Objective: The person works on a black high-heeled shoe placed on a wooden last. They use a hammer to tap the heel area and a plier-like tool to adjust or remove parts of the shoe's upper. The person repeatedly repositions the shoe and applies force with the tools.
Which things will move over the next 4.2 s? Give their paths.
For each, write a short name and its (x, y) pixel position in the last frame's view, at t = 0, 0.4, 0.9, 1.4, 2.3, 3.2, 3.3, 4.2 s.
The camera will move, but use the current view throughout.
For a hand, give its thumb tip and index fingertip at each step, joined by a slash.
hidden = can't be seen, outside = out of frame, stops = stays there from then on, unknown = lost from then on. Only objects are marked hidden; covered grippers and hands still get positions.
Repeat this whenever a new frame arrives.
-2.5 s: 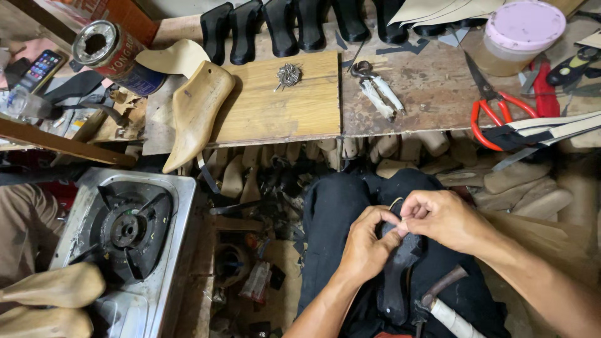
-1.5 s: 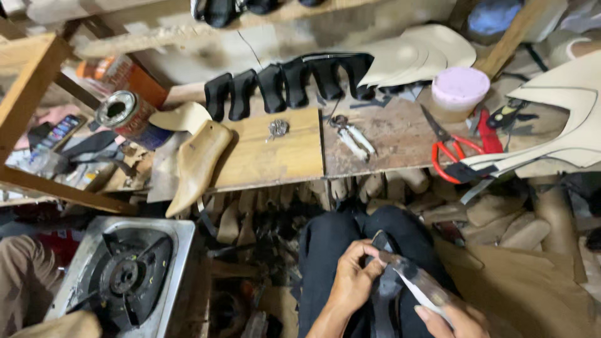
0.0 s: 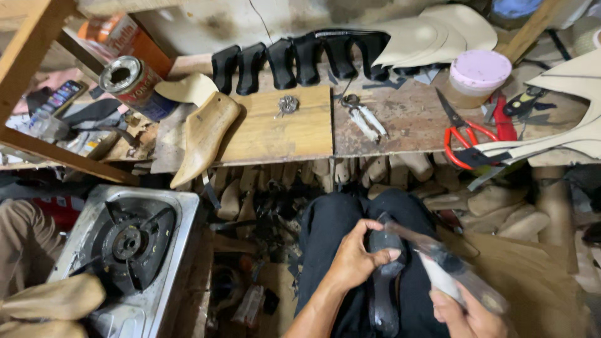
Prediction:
wooden shoe last with black sole: (385, 277) (387, 280) (388, 279) (387, 280) (386, 239) (392, 220) (388, 218) (353, 196)
hammer with white-wrapped handle: (441, 277) (446, 282) (469, 265) (426, 241) (435, 148) stops
left hand: (398, 255)/(381, 230) (398, 254)/(382, 229) (399, 256)/(384, 238) (398, 256)/(375, 216) (355, 221)/(333, 181) (330, 214)/(326, 208) (327, 212)/(323, 206) (322, 190)/(320, 188)
right hand: (436, 292)/(436, 268) (437, 291)/(438, 266) (458, 289)/(460, 251) (427, 262)/(428, 233) (430, 248)/(417, 233) (392, 95)/(395, 85) (384, 68)/(387, 60) (371, 27)/(390, 16)

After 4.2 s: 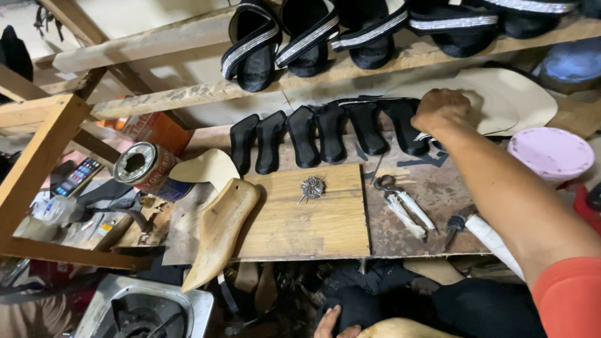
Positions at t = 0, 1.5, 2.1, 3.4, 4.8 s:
wooden shoe last with black sole: (404, 330) outside outside outside outside
black shoe upper with silver trim and cream lining: hidden (424, 300) outside outside outside
left hand: (360, 316)/(357, 314) outside/(404, 318) outside outside outside
right hand: (410, 118)/(431, 103) (452, 325)/(429, 317) outside outside outside

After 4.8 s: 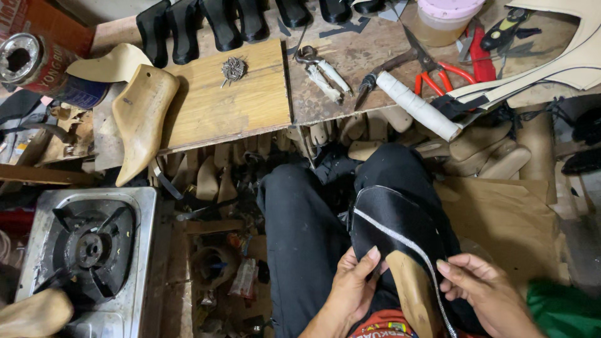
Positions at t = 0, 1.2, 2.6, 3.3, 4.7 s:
wooden shoe last with black sole: (409, 280) (352, 298) (327, 282) (316, 271) (313, 275)
black shoe upper with silver trim and cream lining: (394, 221) (352, 238) (324, 232) (321, 275) (322, 220)
left hand: (375, 251)/(379, 244) (334, 251)/(341, 244) (313, 231)/(325, 221) (316, 245)/(334, 230) (296, 220)/(304, 203)
right hand: (448, 270)/(443, 268) (396, 271)/(392, 271) (362, 259)/(359, 256) (355, 296)/(363, 286) (381, 248)/(378, 232)

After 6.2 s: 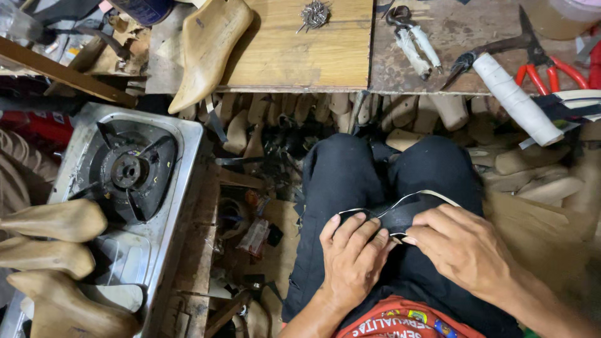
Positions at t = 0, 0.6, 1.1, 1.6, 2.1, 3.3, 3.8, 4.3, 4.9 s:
wooden shoe last with black sole: (394, 225) (390, 228) (393, 232) (399, 232) (403, 187) (372, 218) (420, 248) (420, 254) (419, 257)
hammer with white-wrapped handle: (511, 94) (511, 94) (511, 94) (511, 94) (495, 74) (498, 85) (517, 79) stops
black shoe upper with silver trim and cream lining: (404, 214) (399, 217) (401, 218) (409, 226) (430, 181) (449, 210) (450, 226) (453, 233) (442, 229)
left hand: (391, 244)/(386, 230) (385, 253)/(387, 237) (383, 263)/(393, 242) (375, 261)/(395, 239) (379, 209)/(391, 189) (449, 230)/(444, 180) (432, 242)/(425, 201) (437, 230)/(438, 209) (407, 214)/(426, 213)
right hand: (419, 243)/(414, 235) (410, 240)/(412, 232) (408, 242)/(411, 238) (406, 244)/(408, 204) (495, 96)/(503, 70) (497, 110)/(510, 78) (462, 204)/(455, 200) (462, 210)/(451, 206) (448, 228)/(449, 202)

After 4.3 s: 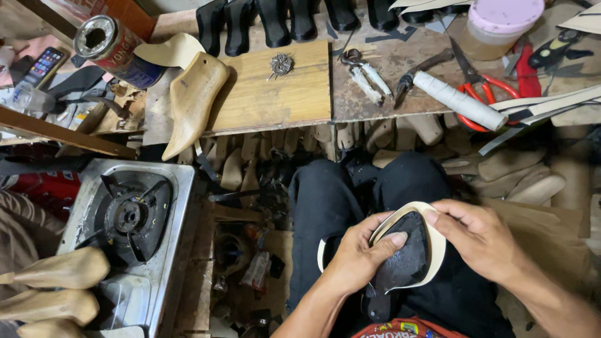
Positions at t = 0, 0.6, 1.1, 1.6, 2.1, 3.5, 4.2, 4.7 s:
wooden shoe last with black sole: (396, 263) (388, 264) (398, 265) (377, 253) (379, 256) (365, 299) (370, 295) (369, 303)
black shoe upper with silver trim and cream lining: (423, 239) (404, 235) (406, 234) (388, 225) (329, 221) (351, 249) (358, 240) (357, 249)
left hand: (403, 238)/(405, 218) (374, 226)/(394, 223) (378, 219)/(386, 227) (367, 222)/(369, 205) (313, 209)/(328, 191) (329, 242)/(330, 220) (338, 230)/(342, 218) (346, 238)/(342, 226)
right hand: (429, 217)/(421, 214) (407, 233)/(404, 210) (402, 236)/(408, 211) (413, 222)/(411, 196) (406, 292)/(401, 277) (372, 245)/(374, 239) (382, 231)/(380, 227) (383, 237)/(382, 235)

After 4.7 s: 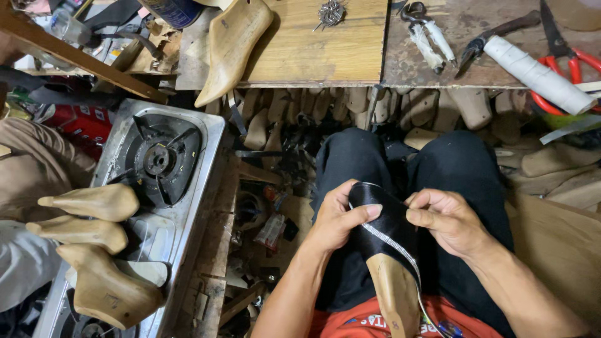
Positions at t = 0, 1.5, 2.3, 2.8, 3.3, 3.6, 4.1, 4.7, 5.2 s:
wooden shoe last with black sole: (390, 277) (381, 244) (413, 234) (417, 218) (452, 212) (419, 222) (423, 234) (414, 223) (488, 231)
black shoe upper with silver trim and cream lining: (385, 223) (393, 217) (432, 202) (436, 189) (469, 202) (501, 231) (516, 259) (497, 230) (502, 229)
pincers with white-wrapped handles: (426, 37) (426, 37) (426, 37) (428, 1) (509, 203) (550, 262) (581, 281) (531, 258) (532, 272)
left hand: (376, 210)/(374, 197) (378, 214)/(381, 199) (408, 193)/(410, 188) (420, 182)/(414, 179) (460, 204)/(460, 179) (497, 242)/(497, 209) (513, 271)/(515, 238) (491, 242)/(499, 201) (488, 237)/(506, 204)
right hand: (413, 215)/(412, 213) (399, 180)/(382, 187) (444, 87)/(454, 77) (428, 25)/(442, 7) (529, 220)/(506, 199) (572, 299)/(563, 284) (596, 298)/(594, 300) (531, 276)/(528, 264) (546, 281)/(521, 274)

